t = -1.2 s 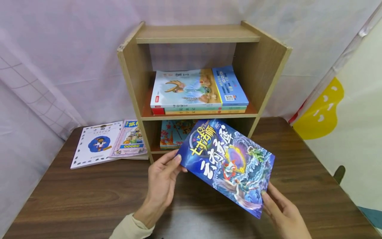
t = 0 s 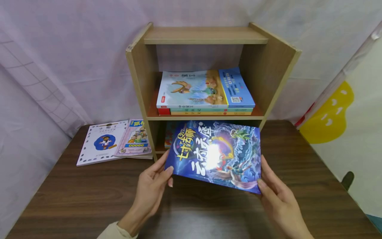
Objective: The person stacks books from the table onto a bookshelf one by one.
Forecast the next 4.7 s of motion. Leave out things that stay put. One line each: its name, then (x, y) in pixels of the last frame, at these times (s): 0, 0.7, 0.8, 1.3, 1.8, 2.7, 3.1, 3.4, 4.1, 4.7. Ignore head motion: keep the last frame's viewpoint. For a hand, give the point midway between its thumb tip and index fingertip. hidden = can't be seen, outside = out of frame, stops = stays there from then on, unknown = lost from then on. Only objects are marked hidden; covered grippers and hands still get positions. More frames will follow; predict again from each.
dark blue illustrated book: (214, 154) (206, 149) (206, 149) (204, 148) (201, 142) (201, 139) (200, 136) (200, 136) (200, 134) (200, 132)
right hand: (262, 168) (250, 154) (249, 154) (243, 158) (239, 153) (238, 156) (237, 152) (238, 155) (234, 154) (231, 156)

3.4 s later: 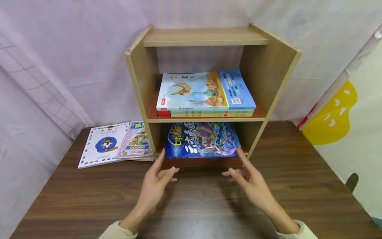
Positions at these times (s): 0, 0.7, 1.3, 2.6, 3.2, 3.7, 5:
left hand: (175, 157) (175, 153) (176, 154) (176, 152) (167, 151) (129, 145) (94, 155)
right hand: (239, 157) (235, 156) (232, 158) (228, 162) (226, 161) (194, 167) (151, 171)

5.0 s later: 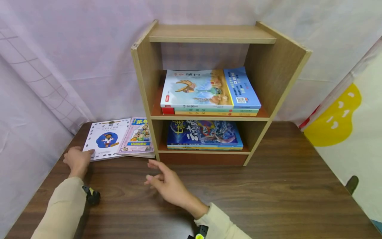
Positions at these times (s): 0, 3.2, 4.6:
white book with blue circle picture: (107, 139) (110, 144) (110, 160)
left hand: (95, 150) (93, 160) (81, 162)
right hand: (153, 168) (127, 175) (140, 169)

